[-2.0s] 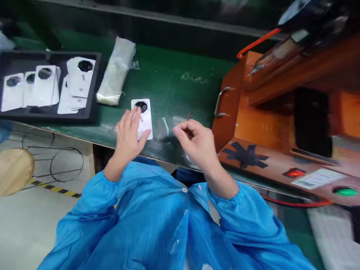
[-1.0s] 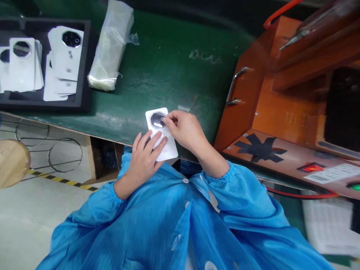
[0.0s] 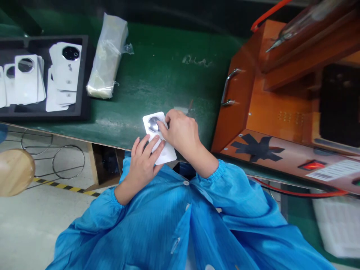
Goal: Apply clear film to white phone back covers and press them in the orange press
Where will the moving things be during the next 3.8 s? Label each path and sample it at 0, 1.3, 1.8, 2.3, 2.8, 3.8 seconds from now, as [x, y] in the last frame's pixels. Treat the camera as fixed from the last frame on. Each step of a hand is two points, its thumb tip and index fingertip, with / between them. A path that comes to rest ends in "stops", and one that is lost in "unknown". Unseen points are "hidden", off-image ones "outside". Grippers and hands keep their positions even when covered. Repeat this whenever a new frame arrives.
white phone back cover: [159, 138] [343, 138] [314, 98] [308, 103] [302, 108] [301, 101]
white phone back cover: hidden hidden [249, 181] [226, 182] [250, 191] hidden
right hand: [160, 122]/[164, 121] outside [357, 126]/[335, 102] unknown

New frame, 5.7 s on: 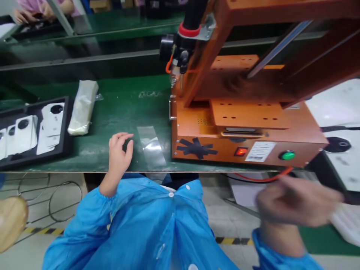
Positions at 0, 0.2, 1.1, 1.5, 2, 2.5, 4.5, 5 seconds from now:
white phone back cover: [53, 119] [53, 119] [53, 119] [53, 119] [53, 119] [53, 119] [73, 131] [129, 156]
clear film piece: [154, 152] [152, 148] [151, 160] [146, 159] [146, 169] [138, 170] [142, 152] [139, 147]
left hand: [132, 140]/[133, 135] [137, 139]/[139, 142] [151, 162]/[151, 156] [148, 163]/[154, 163] [143, 171]/[150, 168] [88, 180]/[87, 181] [65, 134]/[62, 125] [139, 177]/[130, 158]
right hand: [242, 182]/[246, 174] [155, 178]/[149, 163] [155, 171]/[148, 165] [149, 165]/[148, 156] [149, 165]/[142, 165] [146, 168]/[143, 167] [146, 148]/[148, 155] [139, 142]/[141, 147]

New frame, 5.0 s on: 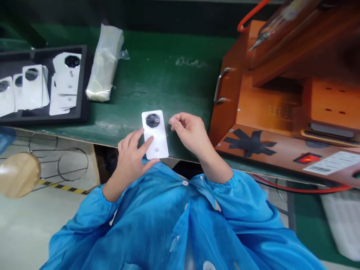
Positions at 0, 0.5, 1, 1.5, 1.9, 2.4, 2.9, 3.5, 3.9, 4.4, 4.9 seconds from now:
white phone back cover: hidden hidden hidden hidden hidden hidden outside outside outside [185, 143] [187, 148]
white phone back cover: [155, 134] [156, 134] [156, 134] [156, 134] [156, 134] [147, 138] [276, 188] [357, 180] outside [324, 92] [308, 92]
clear film piece: [168, 126] [153, 120] [153, 121] [153, 121] [153, 120] hidden hidden hidden hidden hidden hidden
left hand: [160, 159]/[152, 137] [161, 159]/[154, 137] [161, 159]/[154, 137] [161, 159]/[155, 138] [160, 159]/[154, 138] [133, 145]/[136, 129] outside/[326, 87] outside outside [191, 150]/[179, 147] [191, 152]/[183, 153]
right hand: [169, 120]/[168, 126] [158, 117]/[159, 124] [159, 118]/[161, 123] [155, 119]/[159, 124] [157, 119]/[162, 116] [153, 160]/[149, 147] [316, 236]/[302, 219] outside outside [330, 117]/[330, 93] [313, 104]/[335, 78]

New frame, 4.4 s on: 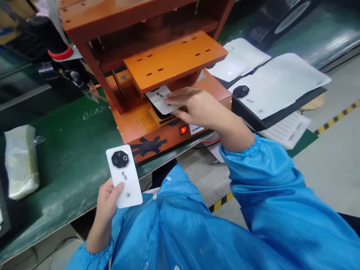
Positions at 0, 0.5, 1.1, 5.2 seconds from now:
left hand: [125, 182]/[125, 181] [126, 184]/[129, 185] [154, 167]/[152, 175] [42, 183]/[47, 180]
right hand: [172, 112]/[161, 102] [161, 110]/[159, 94] [217, 132]/[219, 117] [165, 184]/[156, 189]

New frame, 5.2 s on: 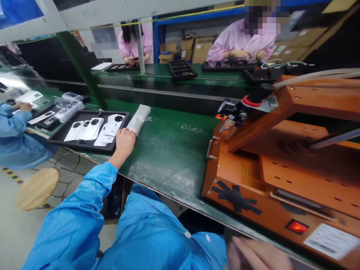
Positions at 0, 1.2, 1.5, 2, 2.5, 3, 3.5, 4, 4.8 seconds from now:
white phone back cover: [113, 125] [105, 110] [140, 149] [145, 151] [145, 151] [145, 151] [145, 151] [145, 151] [159, 173]
clear film piece: hidden [169, 163] [169, 164] [186, 169] [183, 167] [185, 168] [183, 173] [164, 172] [157, 161]
left hand: [135, 135]/[136, 135] [107, 113]/[105, 114] [137, 152]/[132, 141] [176, 175]/[182, 166] [175, 169]/[174, 169] [178, 174]/[175, 177] [175, 208]/[182, 173] [156, 167]/[155, 172] [164, 197]/[163, 178]
right hand: [222, 235]/[221, 231] [162, 189]/[164, 179] [163, 193]/[163, 179] [175, 198]/[170, 187] [180, 174]/[178, 163] [181, 178]/[177, 173] [188, 187]/[183, 187] [169, 166]/[170, 172] [162, 159]/[163, 165]

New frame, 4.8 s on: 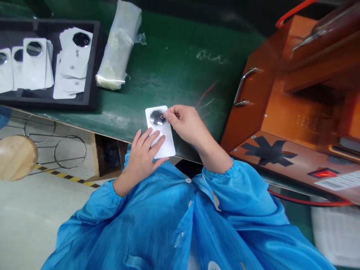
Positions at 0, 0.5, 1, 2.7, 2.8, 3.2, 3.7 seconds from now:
white phone back cover: hidden hidden hidden hidden outside [241, 178] [237, 179]
white phone back cover: [160, 132] [161, 133] [160, 132] outside outside [347, 111] [308, 113]
left hand: [169, 158]/[167, 138] [168, 158]/[166, 138] [168, 158]/[165, 138] outside outside [264, 181]/[229, 176] [245, 179]/[225, 183]
right hand: [164, 113]/[166, 121] [164, 114]/[164, 120] [164, 115]/[164, 120] outside outside [353, 138]/[345, 107] [332, 86]/[329, 75]

